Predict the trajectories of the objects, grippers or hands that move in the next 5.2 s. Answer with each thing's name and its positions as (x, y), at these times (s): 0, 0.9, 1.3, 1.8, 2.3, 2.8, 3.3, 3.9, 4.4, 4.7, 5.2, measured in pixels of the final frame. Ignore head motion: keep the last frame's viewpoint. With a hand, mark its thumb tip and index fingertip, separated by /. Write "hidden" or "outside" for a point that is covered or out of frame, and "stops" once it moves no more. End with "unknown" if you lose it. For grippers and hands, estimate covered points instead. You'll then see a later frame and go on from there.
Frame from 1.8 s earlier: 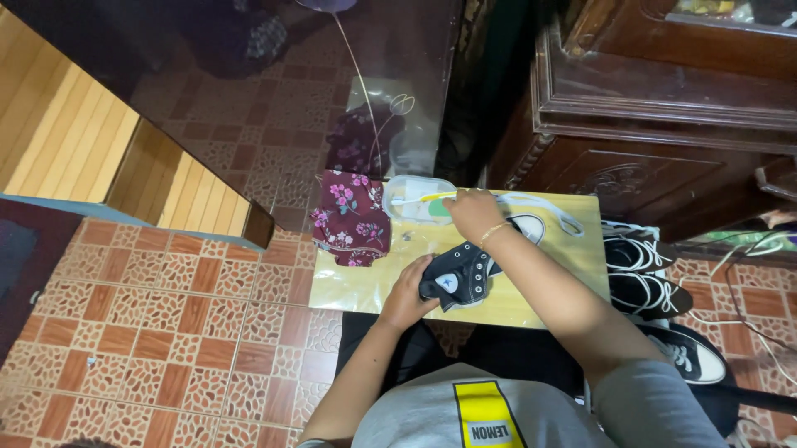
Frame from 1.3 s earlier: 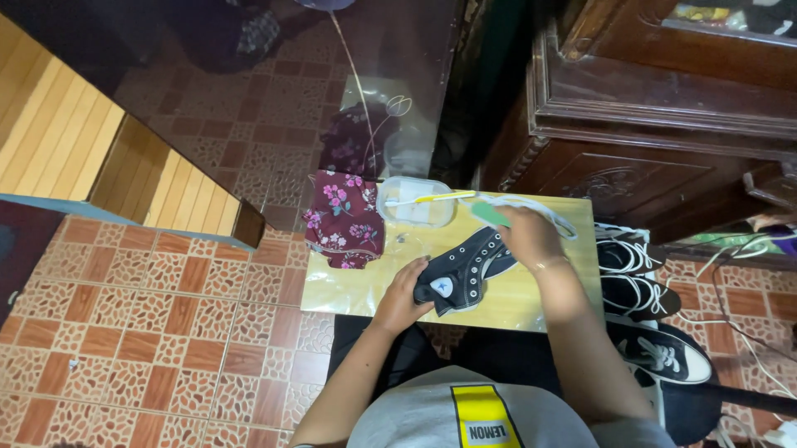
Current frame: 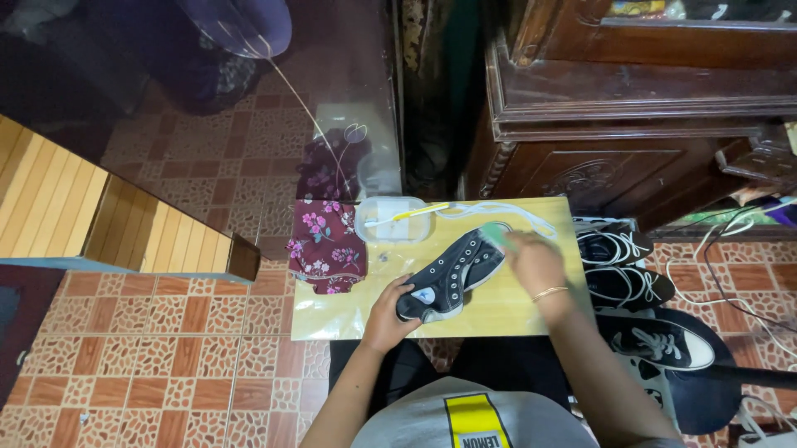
green scrub brush: (498, 238) (472, 268) (475, 262) (451, 269) (433, 270) (413, 275) (420, 267) (428, 278) (452, 261) (485, 226) (489, 230)
left hand: (422, 319)/(414, 285) (422, 321)/(415, 286) (420, 320)/(414, 287) (422, 320)/(414, 287) (421, 322)/(392, 268) (420, 322)/(390, 268) (423, 319)/(388, 268) (422, 324)/(390, 270) (420, 325)/(394, 269) (421, 321)/(412, 287) (421, 321)/(412, 289)
right hand: (506, 250)/(505, 239) (485, 279)/(478, 269) (488, 273)/(481, 262) (459, 278)/(460, 274) (445, 272)/(446, 271) (423, 281)/(420, 277) (419, 265)/(419, 250) (422, 275)/(428, 257) (445, 257)/(459, 246) (484, 217)/(503, 218) (490, 224)/(502, 229)

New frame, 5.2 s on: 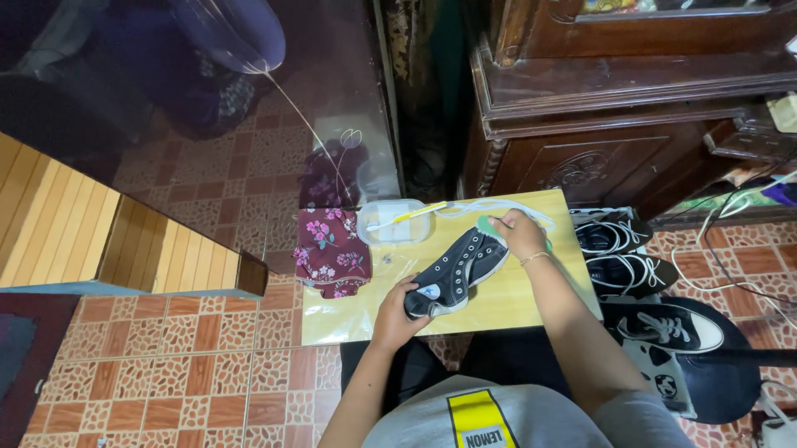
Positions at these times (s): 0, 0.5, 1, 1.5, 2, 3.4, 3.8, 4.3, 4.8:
green scrub brush: (491, 227) (509, 228) (502, 224) (504, 213) (501, 216) (501, 218) (514, 236) (511, 253) (514, 234)
right hand: (491, 220)/(503, 225) (513, 240)/(509, 218) (509, 232)/(504, 215) (512, 217)/(512, 211) (506, 224)/(505, 212) (509, 226)/(505, 217) (520, 248)/(516, 226) (515, 264)/(513, 247) (522, 246)/(518, 224)

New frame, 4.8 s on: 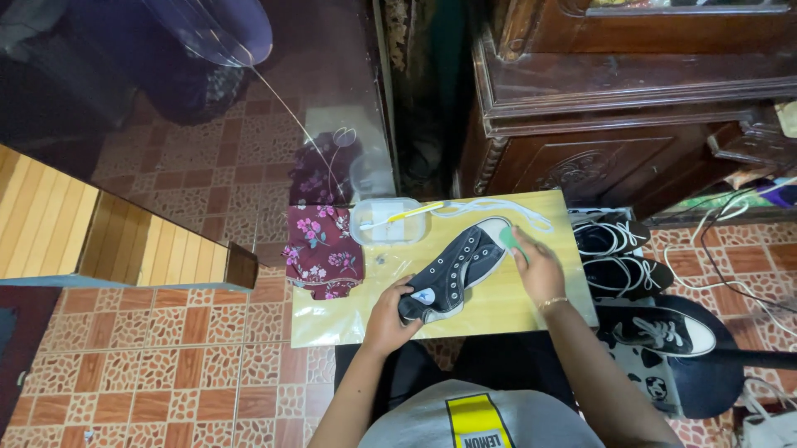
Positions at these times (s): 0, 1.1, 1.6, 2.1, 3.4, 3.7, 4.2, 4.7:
green scrub brush: (509, 239) (519, 233) (492, 241) (487, 226) (519, 233) (515, 253) (499, 278) (510, 248)
right hand: (516, 252)/(514, 230) (523, 247)/(524, 222) (499, 247)/(495, 231) (493, 229)/(493, 214) (527, 238)/(526, 235) (521, 258)/(521, 254) (503, 282)/(504, 275) (508, 260)/(511, 236)

